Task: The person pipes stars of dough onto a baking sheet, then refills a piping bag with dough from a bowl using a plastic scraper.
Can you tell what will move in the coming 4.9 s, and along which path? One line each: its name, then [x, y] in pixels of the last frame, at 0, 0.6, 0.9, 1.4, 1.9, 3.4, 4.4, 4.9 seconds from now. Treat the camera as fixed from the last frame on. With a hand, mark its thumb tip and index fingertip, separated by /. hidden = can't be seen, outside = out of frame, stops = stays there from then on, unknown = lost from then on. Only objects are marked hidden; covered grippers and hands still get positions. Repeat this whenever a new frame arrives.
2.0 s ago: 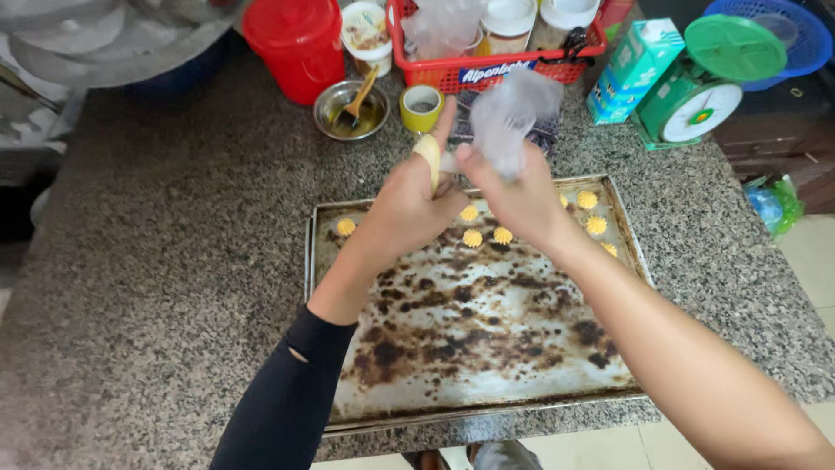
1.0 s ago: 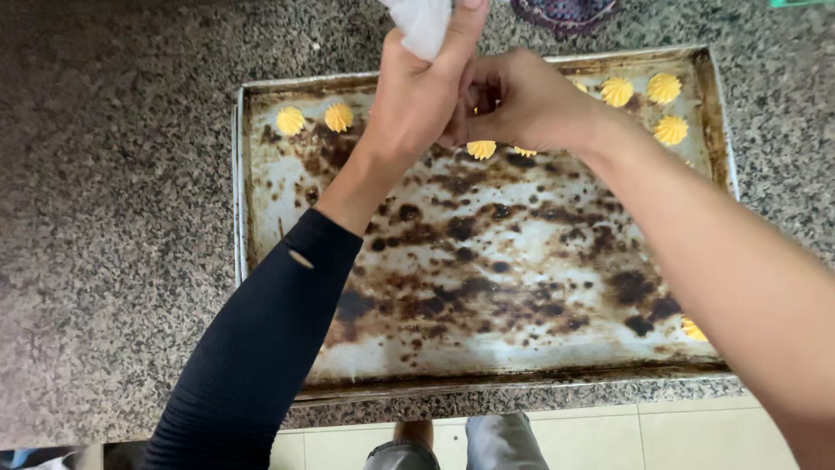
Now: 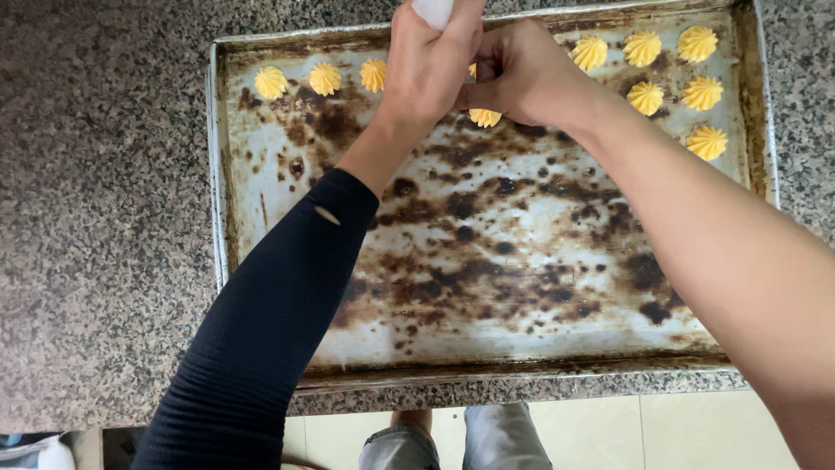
clear plastic piping bag: [433, 16] [435, 20] [434, 17] [436, 15] [421, 7] [373, 20] [374, 18] outside
left hand: outside/[468, 43] outside/[465, 38] outside/[465, 34] outside/[464, 33] outside/[463, 27] outside/[407, 46] outside/[410, 40] outside/[392, 16]
right hand: [451, 105]/[463, 91] [459, 100]/[485, 94] [454, 98]/[483, 92] [452, 97]/[472, 90] [452, 92]/[467, 84] [407, 109]/[437, 100] [405, 103]/[427, 97] [392, 96]/[417, 82]

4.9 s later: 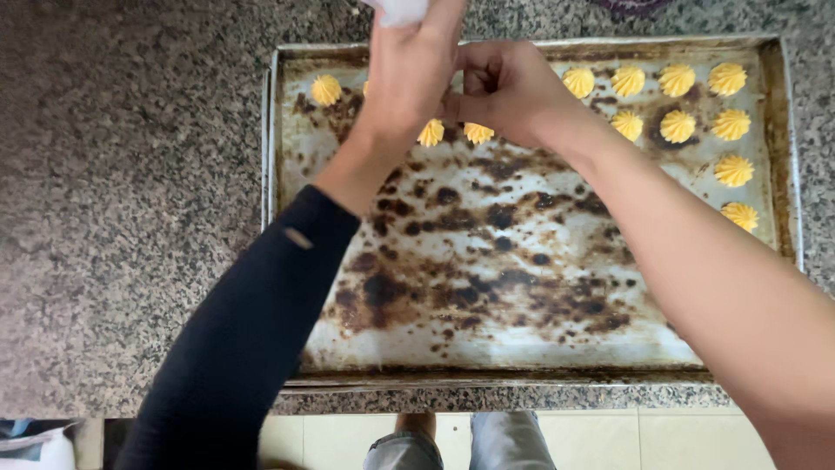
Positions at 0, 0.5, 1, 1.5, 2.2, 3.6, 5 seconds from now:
clear plastic piping bag: [402, 13] outside [385, 19] [387, 22] [383, 23] outside outside
left hand: outside/[458, 35] outside/[391, 46] [410, 2]/[402, 61] [411, 8]/[409, 58] [406, 5]/[397, 60] outside outside
right hand: [440, 110]/[466, 99] [397, 115]/[418, 108] [409, 117]/[433, 109] [407, 116]/[439, 108] [408, 111]/[437, 105] [431, 61]/[405, 54] outside

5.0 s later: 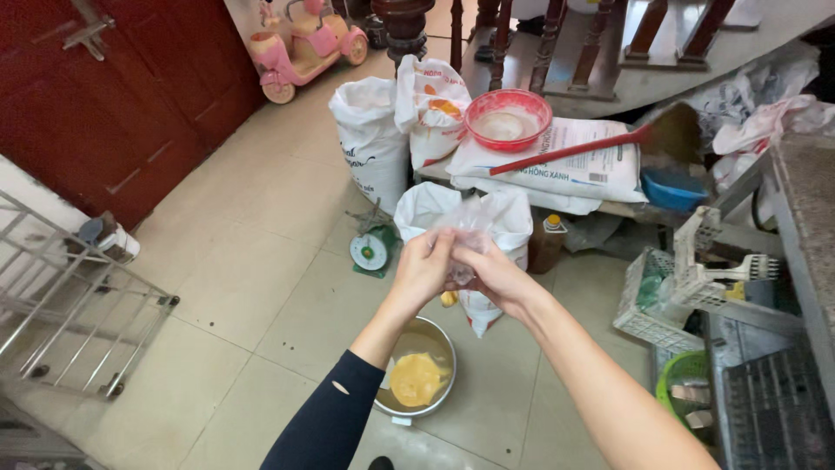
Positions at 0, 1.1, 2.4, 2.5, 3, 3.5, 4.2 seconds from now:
clear plastic piping bag: [462, 251] [402, 296] [404, 256] [404, 249] [426, 264] [449, 268] [446, 261]
left hand: [454, 232]/[464, 236] [356, 271]/[377, 270] [373, 234]/[389, 229] [374, 226]/[389, 219] [398, 256]/[409, 252] [416, 269]/[425, 268] [400, 266]/[393, 262]
right hand: [455, 240]/[440, 238] [447, 268]/[423, 274] [412, 288]/[412, 258] [401, 282]/[402, 257] [432, 260]/[417, 248] [480, 256]/[421, 235] [424, 244]/[425, 234]

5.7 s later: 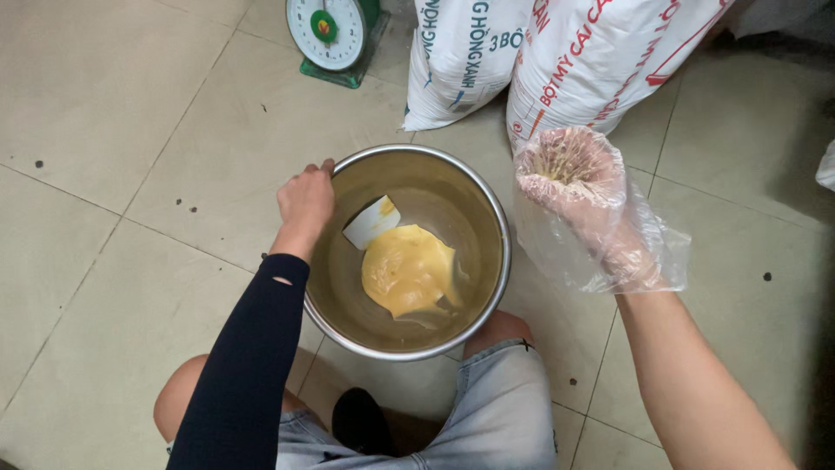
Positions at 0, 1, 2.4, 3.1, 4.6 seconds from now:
clear plastic piping bag: [584, 202] [574, 225] [584, 247] [594, 252] [525, 273]
white plastic dough scraper: [372, 222] [402, 216] [422, 262] [437, 296] [435, 288]
large steel mixing bowl: [404, 252] [373, 256] stops
left hand: [321, 189]/[329, 166] [386, 214]/[388, 212] [404, 257]/[410, 241] [427, 285]/[440, 279] [378, 279]/[424, 255]
right hand: [526, 188]/[541, 153] [523, 204]/[542, 168] [531, 232]/[545, 194] [549, 226]/[565, 190] [442, 216]/[402, 208]

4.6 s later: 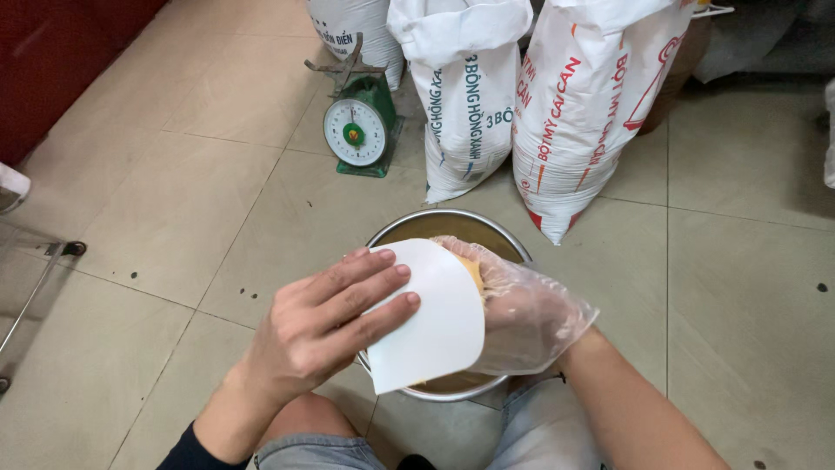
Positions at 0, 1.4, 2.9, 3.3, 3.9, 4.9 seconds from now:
clear plastic piping bag: [519, 303] [585, 232] [581, 237] [494, 246] [523, 264] [492, 260]
white plastic dough scraper: [425, 313] [412, 255] [455, 302] [411, 172] [423, 276] [361, 150]
left hand: [383, 314]/[413, 288] [391, 253]/[394, 238] [442, 294]/[455, 287] [347, 202]/[367, 163] [394, 268]/[410, 252] [324, 178]/[344, 144]
right hand: [439, 262]/[407, 261] [542, 250]/[547, 189] [538, 250]/[551, 192] [438, 254]/[446, 212] [486, 297]/[416, 235] [483, 293]/[428, 238]

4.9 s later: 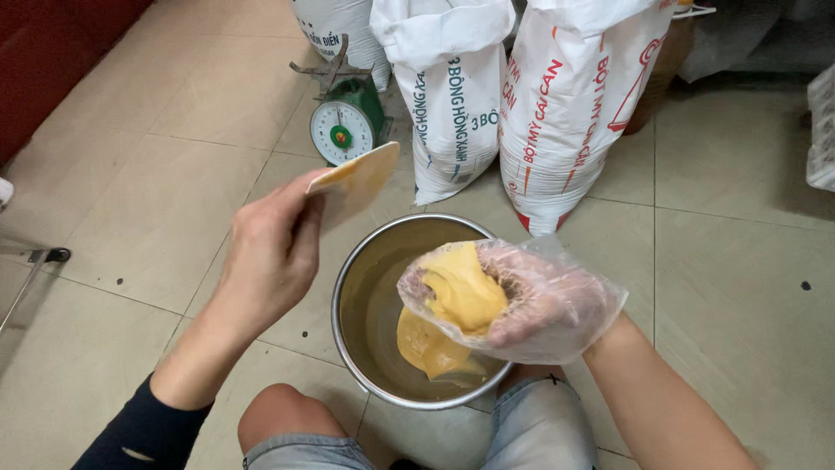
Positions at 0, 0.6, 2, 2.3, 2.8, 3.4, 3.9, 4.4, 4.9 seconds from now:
clear plastic piping bag: [502, 298] [462, 307] [586, 252] [597, 250] [587, 223] [464, 259] [530, 284] [533, 281] [503, 267]
white plastic dough scraper: [356, 180] [408, 247] [437, 299] [455, 325] [451, 289] [409, 234] [427, 299] [424, 284] [277, 142]
left hand: [318, 211]/[339, 174] [360, 278]/[386, 230] [423, 298]/[424, 285] [446, 319]/[451, 312] [442, 284]/[455, 272] [357, 259]/[383, 223] [392, 292]/[413, 273] [382, 285]/[409, 255] [252, 177]/[262, 156]
right hand: [496, 340]/[431, 270] [439, 342]/[397, 265] [555, 265]/[565, 205] [566, 267]/[579, 204] [548, 238]/[575, 169] [393, 270]/[408, 211] [510, 323]/[423, 234] [536, 324]/[427, 247] [510, 303]/[453, 223]

